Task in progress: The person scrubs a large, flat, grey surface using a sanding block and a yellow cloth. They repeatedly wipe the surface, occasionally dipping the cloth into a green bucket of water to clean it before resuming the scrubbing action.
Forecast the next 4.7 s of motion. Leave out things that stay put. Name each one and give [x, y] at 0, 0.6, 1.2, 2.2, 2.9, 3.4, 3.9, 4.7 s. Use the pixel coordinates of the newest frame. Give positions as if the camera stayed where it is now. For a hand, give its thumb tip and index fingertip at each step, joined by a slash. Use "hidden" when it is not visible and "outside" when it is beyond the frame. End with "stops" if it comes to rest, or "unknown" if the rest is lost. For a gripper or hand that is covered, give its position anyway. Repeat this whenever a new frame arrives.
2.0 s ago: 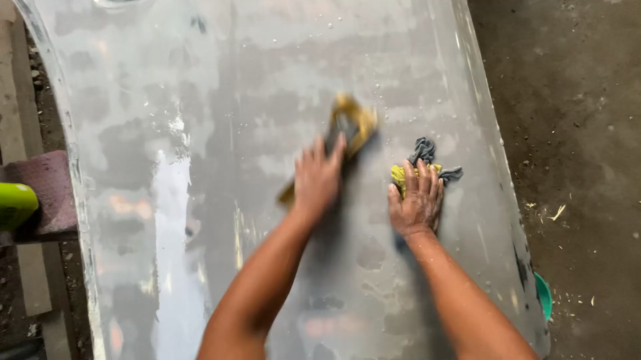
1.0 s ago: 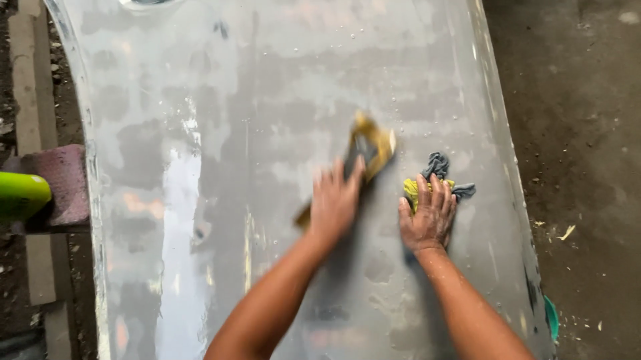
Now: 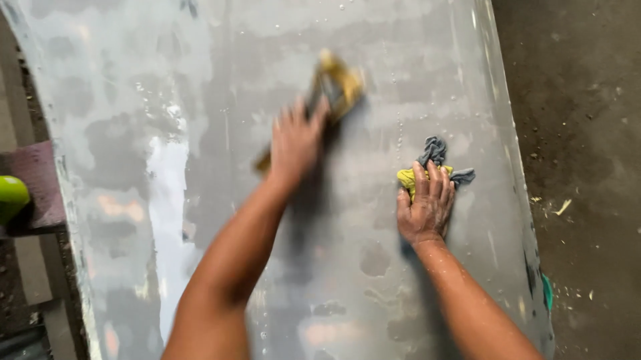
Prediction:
dark sanding block with yellow sandpaper: [317, 110] [332, 193] [331, 207] [318, 70] [268, 80] [304, 234] [295, 178] [299, 318]
yellow and grey cloth: [431, 170] [431, 168] [431, 169] [431, 170] [432, 170] [432, 169] [431, 171] [389, 108]
left hand: [311, 132]/[323, 99] [319, 216]/[341, 184] [323, 223]/[344, 192] [318, 80]/[326, 46] [272, 98]/[273, 61] [293, 257]/[314, 231] [287, 211]/[294, 171] [306, 338]/[299, 308]
right hand: [402, 193]/[417, 163] [401, 190]/[418, 161] [400, 189]/[417, 162] [402, 192]/[419, 163] [404, 190]/[420, 163] [403, 189]/[419, 160] [402, 190]/[418, 161] [370, 128]/[383, 92]

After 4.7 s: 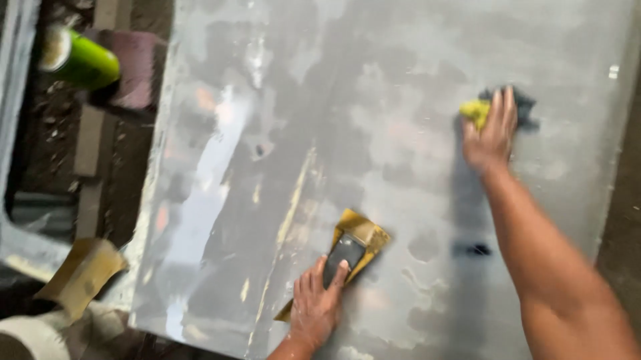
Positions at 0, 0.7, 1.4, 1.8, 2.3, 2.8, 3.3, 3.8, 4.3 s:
dark sanding block with yellow sandpaper: [335, 268] [340, 241] [320, 292] [282, 269] [252, 197] [218, 301] [227, 284] [264, 202] [200, 260]
yellow and grey cloth: [495, 110] [524, 208] [415, 271] [379, 287] [341, 284] [339, 283] [339, 281] [340, 281] [326, 283]
left hand: [334, 289]/[341, 258] [340, 265]/[348, 235] [316, 312]/[332, 287] [277, 288]/[295, 262] [254, 223]/[262, 196] [200, 321]/[221, 302] [212, 307]/[233, 282] [261, 219]/[272, 194] [198, 286]/[206, 252]
right hand: [465, 124]/[496, 92] [494, 229]/[509, 198] [394, 297]/[405, 268] [355, 300]/[372, 278] [316, 297]/[328, 276] [314, 295]/[328, 273] [314, 294]/[328, 271] [315, 294]/[329, 272] [303, 297]/[313, 272]

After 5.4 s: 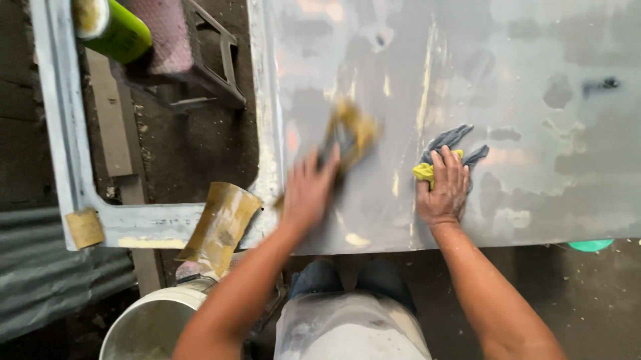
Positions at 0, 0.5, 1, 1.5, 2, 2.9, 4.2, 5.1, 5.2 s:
dark sanding block with yellow sandpaper: [330, 155] [316, 104] [320, 201] [319, 184] [307, 97] [323, 190] [377, 111] [383, 174] [371, 220]
left hand: [314, 183]/[340, 147] [314, 127]/[324, 90] [310, 231]/[327, 194] [312, 211]/[326, 176] [305, 131]/[315, 94] [309, 218]/[329, 188] [373, 134]/[386, 104] [375, 202]/[390, 167] [365, 243]/[379, 208]
right hand: [420, 178]/[434, 153] [420, 180]/[433, 156] [418, 176]/[431, 153] [418, 175]/[432, 152] [419, 178]/[432, 154] [418, 177]/[430, 154] [418, 179]/[431, 154] [435, 181]/[441, 152] [436, 182]/[441, 152]

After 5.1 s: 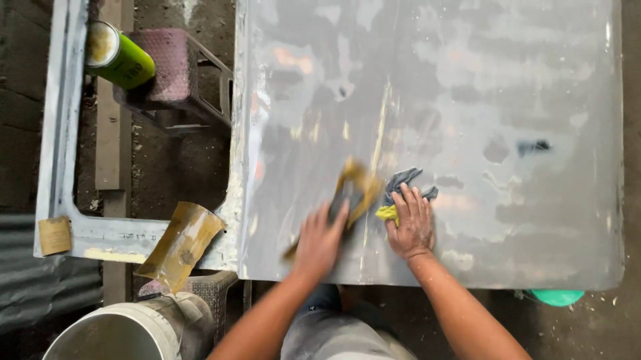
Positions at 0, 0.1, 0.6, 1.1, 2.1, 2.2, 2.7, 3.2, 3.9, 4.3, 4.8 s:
dark sanding block with yellow sandpaper: [339, 208] [324, 250] [356, 117] [350, 158] [291, 145] [287, 203] [273, 101] [273, 219] [265, 244] [269, 145] [265, 201]
yellow and grey cloth: [404, 197] [404, 197] [405, 201] [404, 198] [404, 198] [404, 197] [402, 198] [403, 196] [402, 198] [403, 198] [349, 118]
left hand: [330, 234]/[344, 202] [318, 273]/[332, 239] [353, 136]/[363, 106] [343, 176]/[358, 147] [282, 169]/[298, 135] [275, 228]/[293, 199] [283, 119]/[280, 87] [273, 249]/[277, 219] [264, 267]/[269, 235] [272, 165]/[274, 135] [270, 221]/[270, 190]
right hand: [390, 219]/[395, 193] [390, 220]/[395, 193] [392, 222]/[397, 195] [390, 221]/[396, 195] [390, 220]/[397, 194] [391, 220]/[396, 193] [390, 219]/[396, 193] [389, 217]/[396, 192] [388, 217]/[396, 193] [389, 218]/[396, 193] [340, 135]/[337, 109]

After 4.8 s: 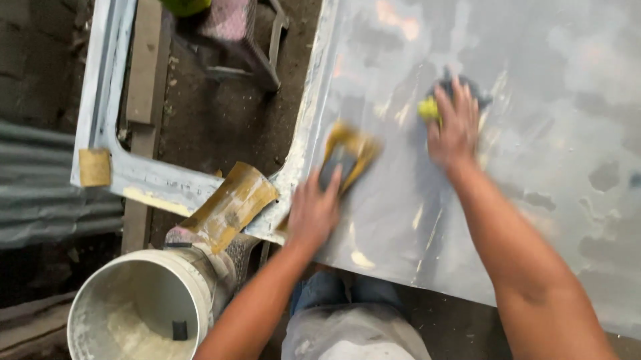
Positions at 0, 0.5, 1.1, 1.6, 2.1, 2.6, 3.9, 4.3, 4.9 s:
dark sanding block with yellow sandpaper: [332, 178] [274, 205] [299, 196] [339, 211] [362, 159] [363, 86] [416, 18] [417, 90] outside
yellow and grey cloth: [449, 102] [338, 177] [428, 109] [446, 231] [516, 208] [516, 208] [511, 156] [538, 100] [537, 103]
left hand: [333, 200]/[340, 168] [288, 225]/[271, 198] [308, 221]/[296, 192] [327, 235]/[343, 209] [344, 182]/[369, 150] [370, 106]/[374, 70] [418, 42]/outside [410, 116]/[434, 75] [486, 32]/outside
right hand: [431, 121]/[437, 89] [334, 201]/[324, 175] [399, 125]/[416, 94] [440, 244]/[448, 219] [494, 211]/[524, 198] [497, 211]/[526, 197] [496, 156]/[520, 138] [524, 103]/[547, 79] [525, 102]/[548, 78]

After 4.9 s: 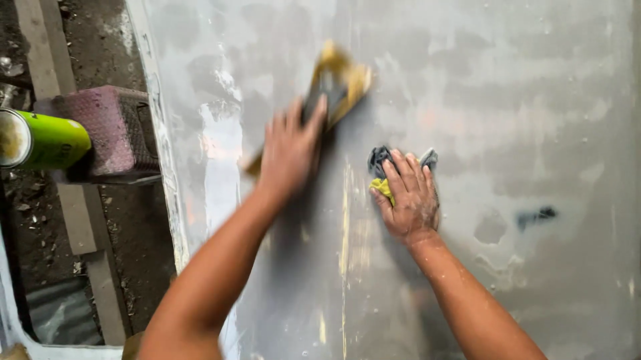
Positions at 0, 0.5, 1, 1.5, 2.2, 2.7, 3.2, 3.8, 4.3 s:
dark sanding block with yellow sandpaper: [316, 108] [312, 36] [314, 61] [279, 176] [214, 131] [220, 160] [228, 210] [283, 226] [345, 214]
yellow and grey cloth: [398, 174] [399, 172] [400, 173] [401, 170] [406, 171] [406, 171] [406, 171] [406, 171] [449, 164]
left hand: [308, 143]/[322, 98] [318, 41]/outside [310, 85]/[323, 42] [274, 209]/[286, 171] [233, 147]/[215, 114] [238, 178]/[222, 144] [246, 231]/[232, 198] [291, 251]/[296, 221] [353, 241]/[352, 207]
right hand: [374, 192]/[386, 162] [375, 189]/[387, 161] [375, 188]/[388, 161] [375, 191]/[392, 161] [309, 134]/[342, 90] [314, 231]/[344, 189] [321, 323]/[348, 283] [342, 291]/[353, 253] [436, 201]/[427, 179]

